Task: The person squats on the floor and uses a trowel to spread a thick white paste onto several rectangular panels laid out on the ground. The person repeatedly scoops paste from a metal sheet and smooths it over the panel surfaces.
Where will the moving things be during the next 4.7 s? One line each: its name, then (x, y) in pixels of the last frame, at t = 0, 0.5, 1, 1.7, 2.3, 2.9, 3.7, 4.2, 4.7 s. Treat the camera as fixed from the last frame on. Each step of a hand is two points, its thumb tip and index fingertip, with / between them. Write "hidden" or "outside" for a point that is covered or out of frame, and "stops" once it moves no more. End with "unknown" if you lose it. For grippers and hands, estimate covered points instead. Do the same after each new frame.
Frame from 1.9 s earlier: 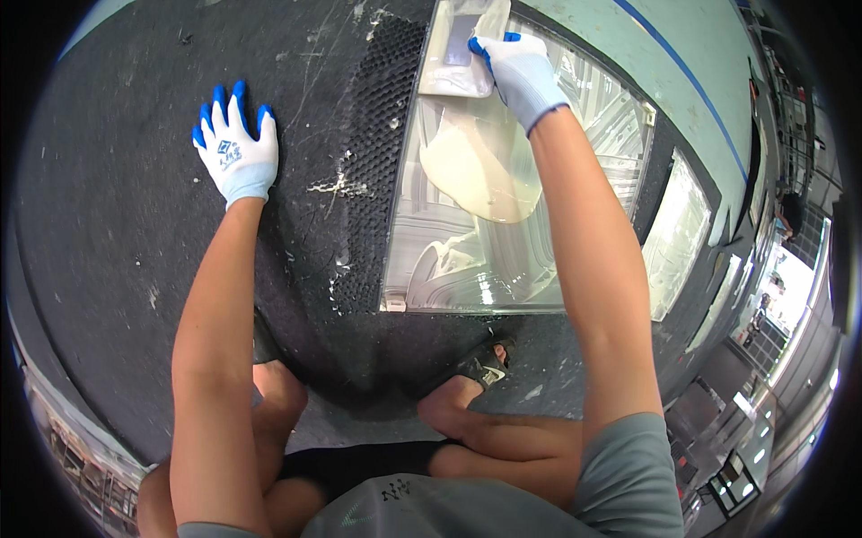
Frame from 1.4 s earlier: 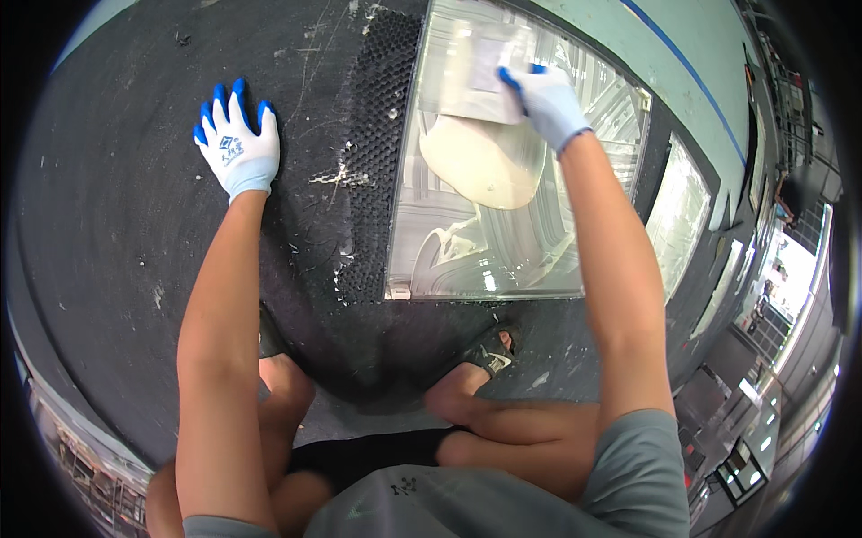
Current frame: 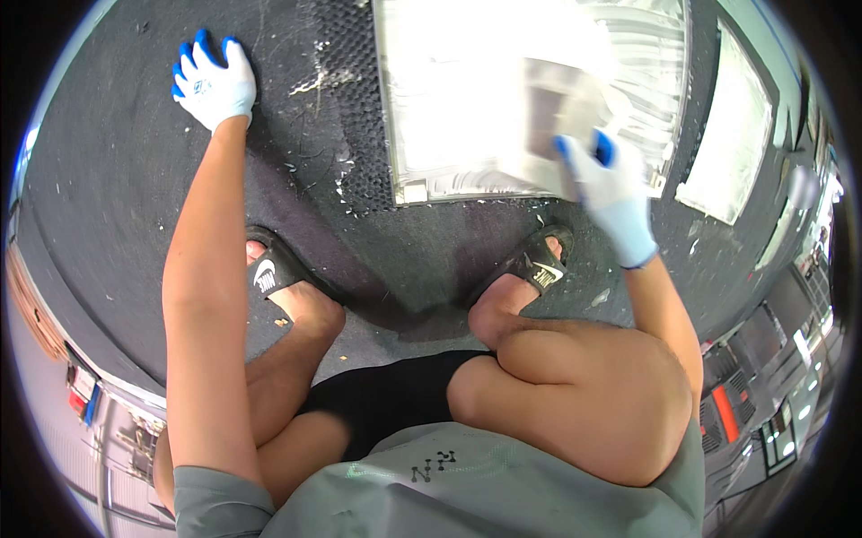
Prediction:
flat metal trowel: (552, 124) (604, 99) (544, 88) (603, 163) (602, 156) (619, 144) (621, 164) (629, 131) (664, 149)
left hand: (232, 40)/(200, 30) (228, 39)/(195, 31) (239, 86)/(203, 78) (233, 88)/(201, 79) (231, 92)/(200, 83) (230, 94)/(199, 85) (221, 96)/(193, 86) (212, 94)/(187, 90) (212, 70)/(187, 65)
right hand: (557, 136)/(560, 142) (617, 116)/(620, 100) (574, 111)/(566, 94) (632, 167)/(623, 153) (632, 152)/(631, 140) (625, 142)/(627, 147) (647, 163)/(644, 156) (655, 143)/(656, 133) (660, 165)/(666, 165)

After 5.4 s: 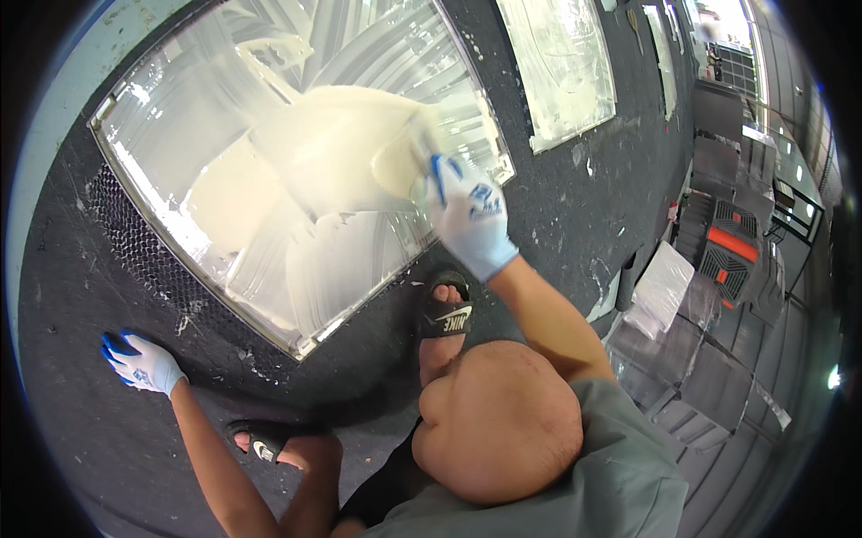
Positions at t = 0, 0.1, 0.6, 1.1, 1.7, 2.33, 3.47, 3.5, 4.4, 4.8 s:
flat metal trowel: (424, 151) (396, 167) (452, 112) (393, 123) (389, 124) (320, 200) outside outside (330, 2) outside
right hand: (437, 173)/(445, 165) (429, 183)/(435, 173) (445, 135)/(460, 129) (396, 138)/(410, 131) (404, 69)/(411, 115) (350, 183)/(348, 166) outside outside outside outside

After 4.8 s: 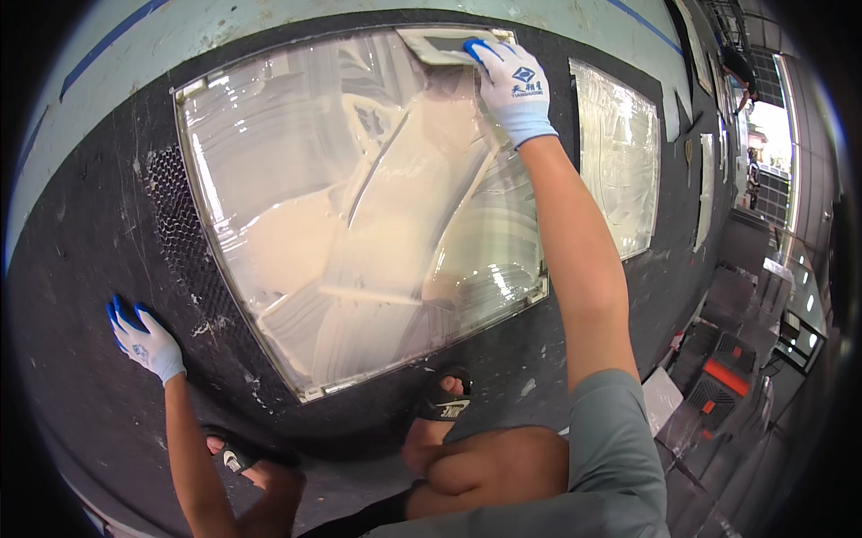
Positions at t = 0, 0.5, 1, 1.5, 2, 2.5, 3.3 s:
flat metal trowel: (444, 47) (478, 59) (526, 104) (423, 121) (354, 142) (411, 217) (359, 54)
right hand: (486, 67)/(473, 49) (503, 88)/(501, 83) (527, 117)/(531, 124) (456, 133)/(461, 130) (392, 167)/(406, 163) (451, 181)/(445, 169) (402, 37)/(392, 23)

